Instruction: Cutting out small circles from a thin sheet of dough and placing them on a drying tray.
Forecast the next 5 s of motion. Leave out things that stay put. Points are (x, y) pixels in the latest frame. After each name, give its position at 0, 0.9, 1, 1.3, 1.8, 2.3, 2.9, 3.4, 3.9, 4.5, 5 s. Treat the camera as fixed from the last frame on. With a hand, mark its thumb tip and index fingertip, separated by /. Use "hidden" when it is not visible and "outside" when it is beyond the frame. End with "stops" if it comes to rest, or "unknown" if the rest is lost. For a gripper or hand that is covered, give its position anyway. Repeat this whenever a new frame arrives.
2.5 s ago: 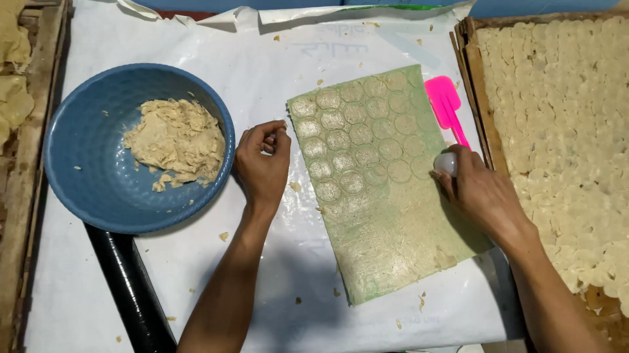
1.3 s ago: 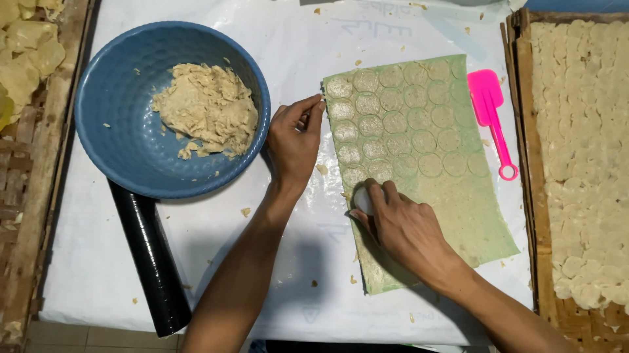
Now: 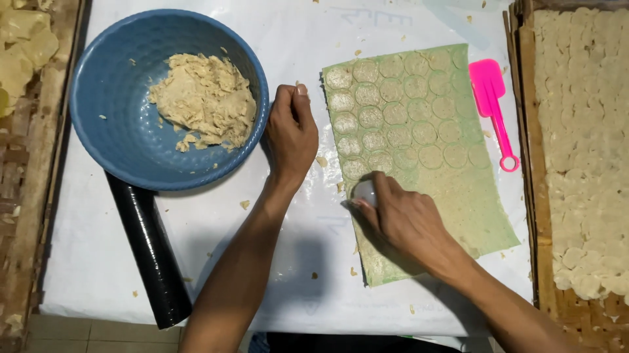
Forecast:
small translucent white round cutter: (365, 192) (381, 187) (381, 188) (386, 186) (419, 190) (408, 183) (445, 184) (435, 184) (433, 177) (475, 180) (467, 182)
left hand: (299, 89)/(306, 105) (303, 94)/(310, 89) (305, 94)/(310, 90) (302, 93)/(310, 94) (305, 93)/(313, 98) (320, 96)/(318, 103) (314, 101)/(317, 97) (310, 104)/(320, 105) (312, 95)/(320, 93) (318, 98)/(320, 98) (312, 99)/(314, 92)
right hand: (359, 202)/(370, 185) (374, 194)/(389, 177) (376, 199)/(388, 178) (380, 196)/(393, 177) (414, 196)/(431, 182) (399, 188)/(419, 172) (440, 195)/(454, 181) (432, 191)/(442, 173) (427, 185)/(441, 169) (472, 190)/(482, 173) (462, 194)/(470, 172)

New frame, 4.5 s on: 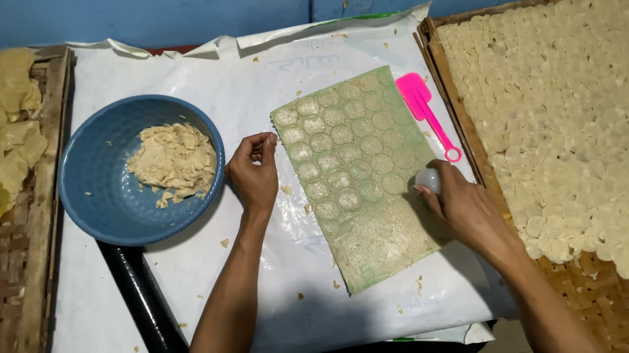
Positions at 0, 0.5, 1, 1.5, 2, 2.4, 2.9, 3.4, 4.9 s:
small translucent white round cutter: (428, 180) (421, 184) (415, 179) (451, 177) (437, 169) (445, 204) (415, 273) (362, 223) (328, 220)
green plastic sheet with thin dough: (366, 178) (366, 178) (366, 178) (366, 178) (366, 178) (366, 178) (366, 178) (343, 148) (336, 147)
small cut dough circle: (300, 153) (300, 153) (300, 153) (300, 153) (300, 153) (300, 153) (300, 153) (279, 129) (269, 130)
left hand: (269, 139)/(270, 138) (263, 141)/(263, 134) (252, 139)/(261, 144) (264, 141)/(265, 135) (266, 139)/(262, 134) (265, 139)/(265, 135) (267, 139)/(265, 140) (264, 135)/(262, 134) (259, 134)/(261, 136)
right hand: (426, 191)/(433, 173) (418, 196)/(422, 175) (410, 186)/(423, 170) (448, 184)/(460, 169) (430, 173)/(449, 170) (441, 209)/(455, 195) (414, 285)/(418, 258) (354, 228)/(371, 206) (331, 232)/(333, 208)

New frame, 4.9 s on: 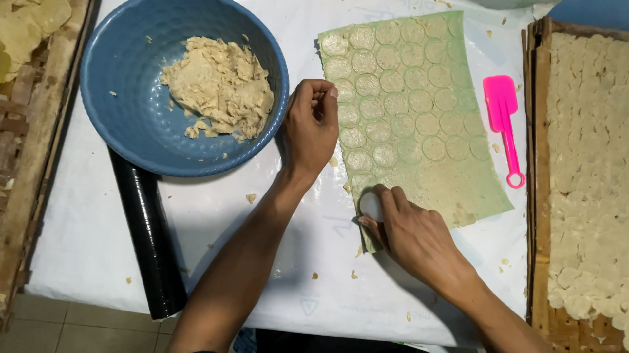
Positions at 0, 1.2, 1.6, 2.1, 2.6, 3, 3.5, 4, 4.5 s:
small translucent white round cutter: (371, 205) (383, 175) (383, 176) (416, 177) (410, 170) (447, 173) (438, 167) (439, 166) (469, 164)
right hand: (374, 218)/(379, 193) (376, 184)/(396, 164) (376, 187)/(392, 165) (415, 188)/(425, 164) (403, 180)/(421, 163) (446, 184)/(459, 165) (431, 175)/(450, 162) (435, 173)/(446, 160) (466, 176)/(476, 156)

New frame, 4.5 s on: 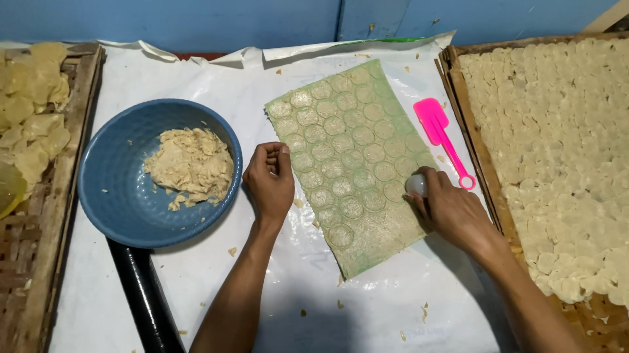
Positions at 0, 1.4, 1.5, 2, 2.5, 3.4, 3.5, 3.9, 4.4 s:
small translucent white round cutter: (417, 185) (439, 175) (437, 176) (379, 224) (355, 225) (377, 218) (375, 218) (373, 214) (403, 210)
right hand: (416, 196)/(422, 178) (431, 184)/(448, 179) (428, 186)/(451, 185) (378, 236)/(382, 212) (350, 233)/(365, 215) (374, 225)/(382, 205) (371, 223)/(382, 205) (367, 221)/(378, 205) (399, 221)/(412, 194)

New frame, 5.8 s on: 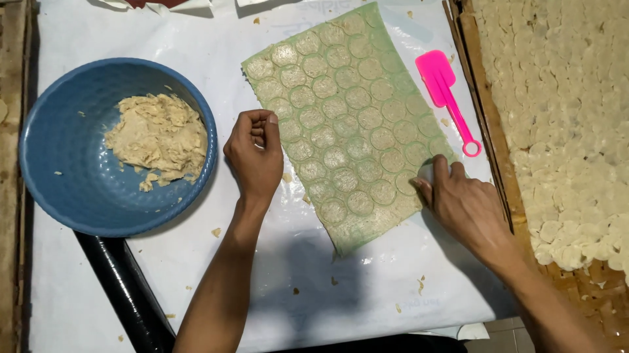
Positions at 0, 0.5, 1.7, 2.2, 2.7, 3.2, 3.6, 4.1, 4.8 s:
small translucent white round cutter: (428, 176) (477, 156) (405, 204) (373, 212) (373, 212) (345, 227) (350, 227) (318, 235) (421, 264)
green plastic sheet with thin dough: (350, 127) (350, 127) (350, 127) (350, 127) (350, 127) (350, 127) (350, 127) (350, 127) (354, 111)
small cut dough circle: (279, 110) (279, 110) (279, 110) (279, 110) (279, 110) (279, 110) (279, 110) (279, 110) (280, 89)
left hand: (269, 117)/(270, 118) (269, 120)/(269, 119) (266, 117)/(267, 116) (266, 116)/(265, 117) (265, 117)/(264, 116) (267, 118)/(265, 118) (266, 118)/(266, 118) (268, 118)/(267, 120) (257, 97)/(259, 87)
right hand: (424, 183)/(438, 166) (471, 162)/(488, 146) (401, 210)/(414, 183) (372, 222)/(384, 192) (371, 219)/(387, 193) (347, 235)/(363, 205) (352, 235)/(369, 205) (318, 242)/(340, 213) (409, 257)/(428, 234)

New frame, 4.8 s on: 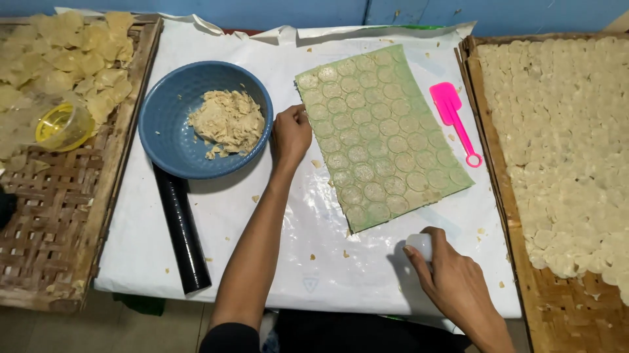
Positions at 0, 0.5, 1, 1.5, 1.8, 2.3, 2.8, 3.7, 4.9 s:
small translucent white round cutter: (419, 246) (439, 249) (453, 233) (451, 208) (451, 208) (451, 208) (451, 208) hidden hidden
green plastic sheet with thin dough: (375, 137) (373, 138) (378, 154) (350, 149) (357, 157) (369, 162) (370, 161) (350, 163) (465, 304)
small cut dough circle: (318, 113) (312, 106) (315, 127) (284, 131) (292, 141) (301, 144) (308, 145) (522, 210) (618, 307)
left hand: (300, 116)/(303, 110) (300, 115)/(300, 100) (308, 137)/(327, 131) (275, 145)/(296, 136) (274, 152)/(294, 141) (281, 169)/(294, 160) (284, 163)/(300, 151) (285, 165)/(304, 152) (400, 254)/(421, 257)
right hand: (411, 251)/(429, 236) (425, 251)/(448, 235) (437, 237)/(462, 224) (373, 200)/(374, 173) (314, 158)/(309, 146) (310, 143)/(309, 135) (307, 149)/(309, 141) (532, 222)/(531, 215) outside

